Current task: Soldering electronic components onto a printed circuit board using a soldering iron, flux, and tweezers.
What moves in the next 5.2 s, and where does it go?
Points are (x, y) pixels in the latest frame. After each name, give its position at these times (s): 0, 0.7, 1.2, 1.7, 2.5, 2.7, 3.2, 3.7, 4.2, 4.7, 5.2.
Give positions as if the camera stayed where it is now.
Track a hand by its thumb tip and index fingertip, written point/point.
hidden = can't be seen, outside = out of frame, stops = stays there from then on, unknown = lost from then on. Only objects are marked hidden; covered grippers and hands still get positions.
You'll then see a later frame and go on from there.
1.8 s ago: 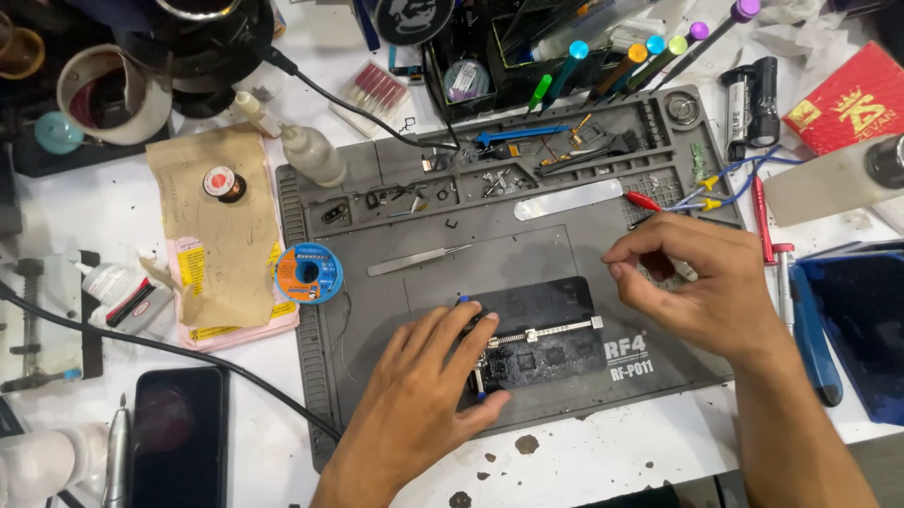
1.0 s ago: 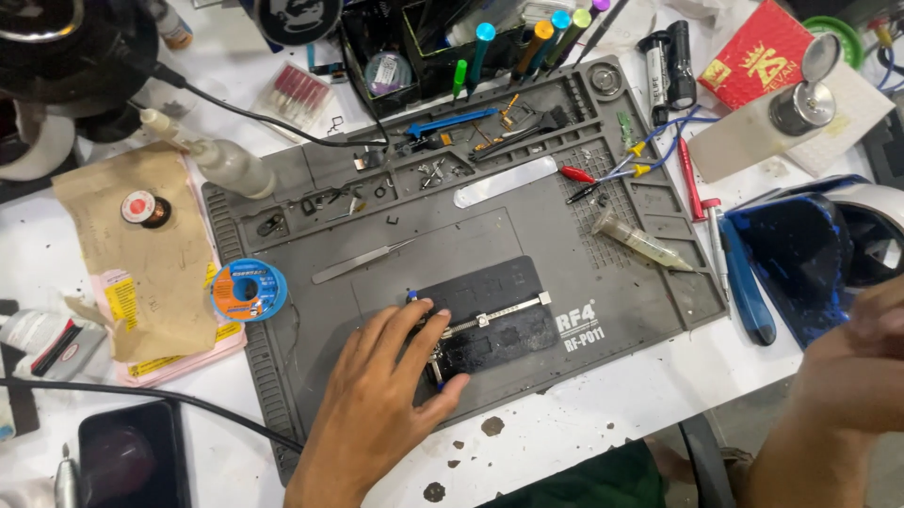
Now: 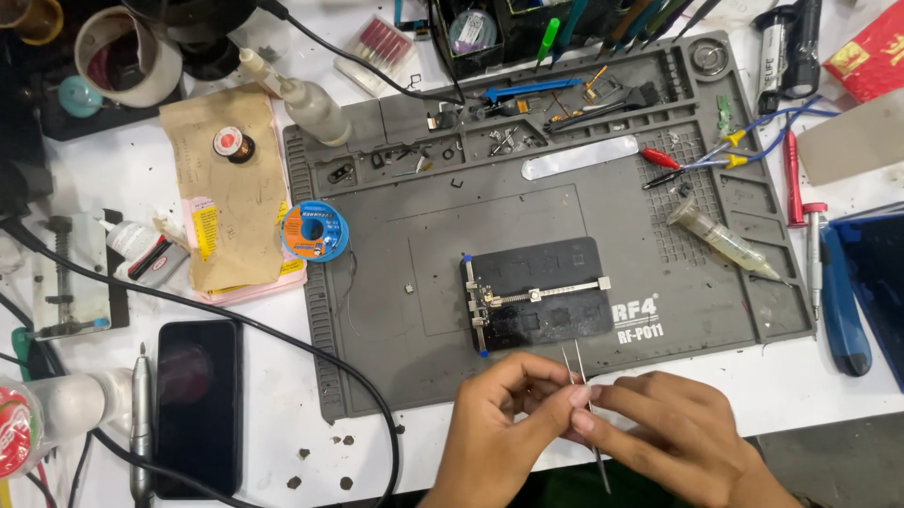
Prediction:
silver metal tweezers: (589, 416) (626, 355) (607, 355) (606, 361) (561, 332) (562, 332) (564, 331) (562, 336) (562, 338) (562, 339) (574, 334)
left hand: (586, 394)/(581, 392) (585, 440)/(581, 434) (581, 440)/(579, 436) (579, 439)/(577, 437) (495, 397)/(493, 388) (494, 377)/(486, 357) (490, 361)/(477, 330) (491, 328)/(473, 318) (479, 320)/(484, 318) (477, 320)/(478, 321) (462, 335)/(466, 324)
right hand: (605, 462)/(578, 417) (612, 353)/(617, 337) (590, 353)/(599, 335) (594, 354)/(600, 342) (554, 331)/(551, 328) (556, 329)/(552, 330) (556, 334)/(553, 332) (554, 337)/(552, 330) (555, 339)/(555, 328) (556, 338)/(552, 332) (563, 335)/(563, 327)

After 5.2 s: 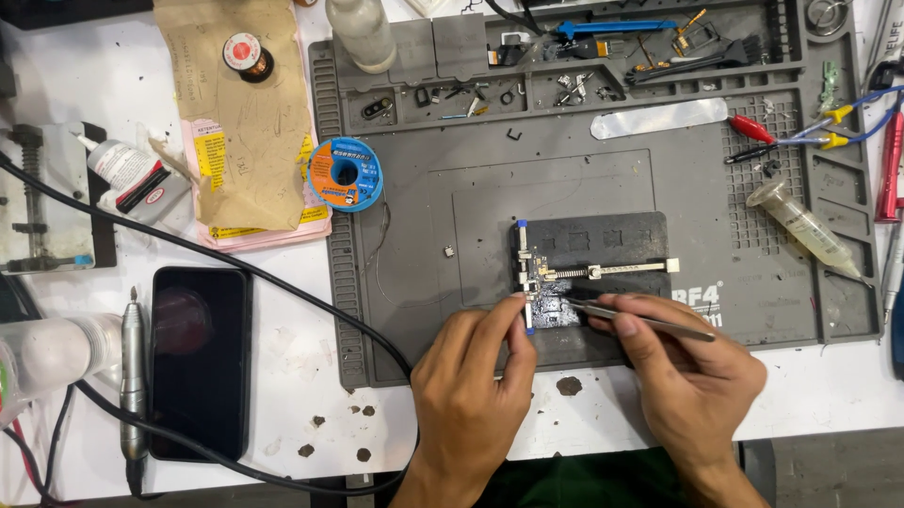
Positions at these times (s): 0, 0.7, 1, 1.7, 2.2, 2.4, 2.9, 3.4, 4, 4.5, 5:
silver metal tweezers: (640, 320) (619, 327) (615, 326) (614, 338) (613, 338) (614, 338) (603, 445) (486, 369) (503, 364) stops
left hand: (509, 312)/(518, 300) (504, 316)/(508, 300) (503, 316)/(507, 302) (513, 320)/(519, 303) (517, 317)/(526, 302) (518, 318)/(523, 301) (574, 397)/(563, 366) (534, 332)/(511, 335) (543, 324)/(522, 331) stops
right hand: (621, 320)/(619, 310) (600, 324)/(601, 313) (596, 327)/(597, 313) (594, 330)/(604, 322) (590, 334)/(601, 322) (594, 332)/(604, 323) (565, 443)/(588, 405) (597, 340)/(599, 322) stops

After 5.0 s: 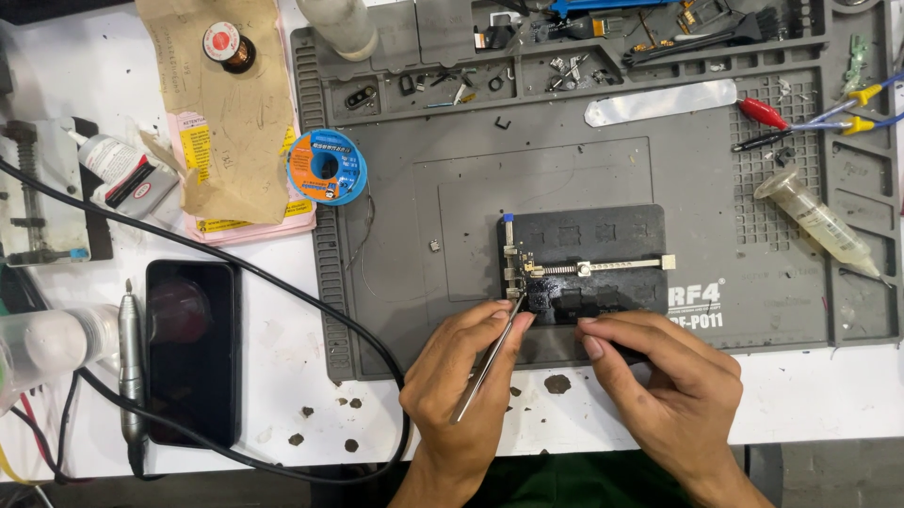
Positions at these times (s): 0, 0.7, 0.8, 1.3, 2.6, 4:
silver metal tweezers: (489, 357) (488, 357) (489, 358) (495, 363) (511, 466) (822, 242)
clear flux syringe: (818, 222) (818, 222) (818, 222) (818, 222) (591, 378) (635, 289)
left hand: (529, 321)/(507, 326) (530, 320)/(507, 321) (530, 320)/(507, 321) (536, 324)/(512, 328) (600, 429)/(552, 419) (493, 334)/(492, 316)
right hand: (590, 339)/(590, 327) (590, 339)/(590, 327) (587, 339)/(585, 328) (577, 343)/(578, 329) (600, 394)/(583, 362) outside/(751, 299)

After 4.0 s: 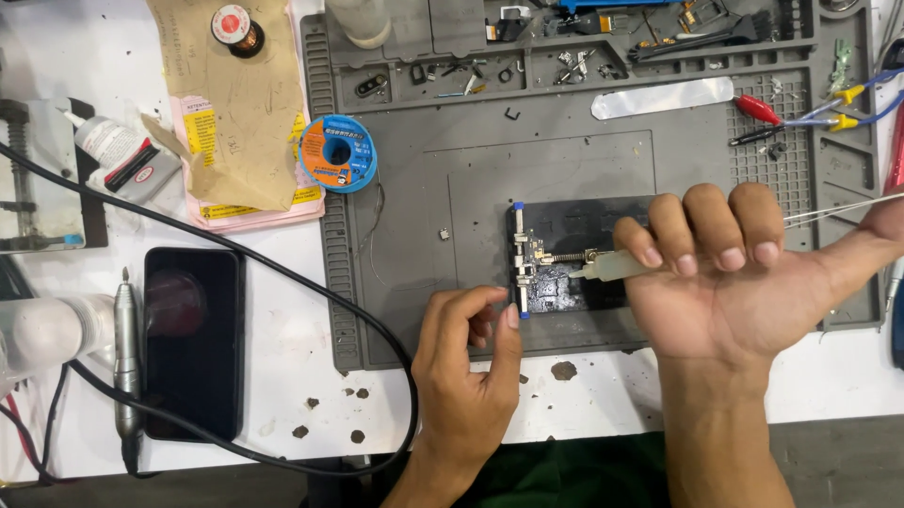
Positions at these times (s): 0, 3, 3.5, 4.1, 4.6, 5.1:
silver metal tweezers: (826, 213) (336, 247) (295, 275) (449, 339) (463, 318) (473, 321)
clear flux syringe: (653, 261) (401, 291) (390, 281) (378, 259) stops
black soldering iron: hidden hidden (702, 415) (664, 367) (659, 367) (657, 366)
left hand: (505, 316)/(503, 298) (405, 278)/(360, 247) (359, 283)/(328, 270) (492, 335)/(477, 310) (502, 313)/(496, 299) (506, 315)/(500, 300)

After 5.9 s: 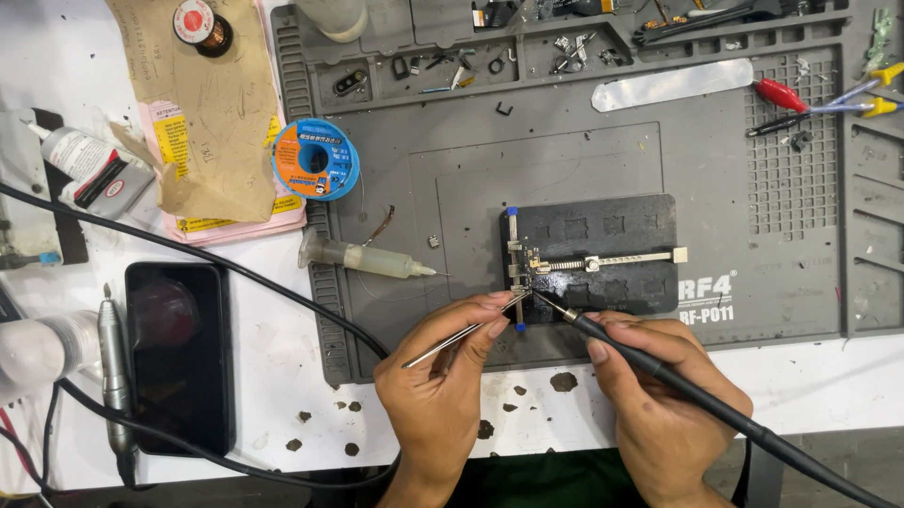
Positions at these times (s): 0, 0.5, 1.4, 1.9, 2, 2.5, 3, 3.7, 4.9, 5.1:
right hand: (593, 337)/(608, 329) (593, 337)/(608, 330) (592, 339)/(608, 329) (591, 340)/(609, 330) (591, 340)/(609, 331) (591, 341)/(609, 331) (592, 340)/(609, 330) (595, 340)/(611, 330) (602, 339)/(618, 331) (616, 339)/(631, 333)

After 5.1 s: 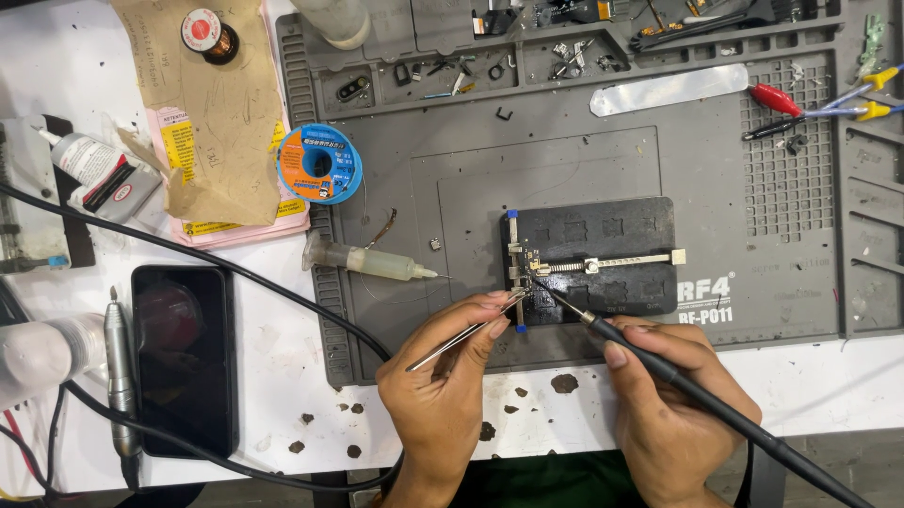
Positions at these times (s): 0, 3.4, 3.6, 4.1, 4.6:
silver metal tweezers: (468, 332) (623, 471) (743, 422) (791, 205) (782, 245)
left hand: (500, 322)/(496, 310) (668, 470)/(653, 421) (764, 475)/(744, 416) (480, 390)/(461, 370) (592, 396)/(555, 404)
right hand: (615, 340)/(630, 334) outside/(835, 441) (729, 432)/(730, 395) (784, 221)/(815, 195) (757, 336)/(756, 328)

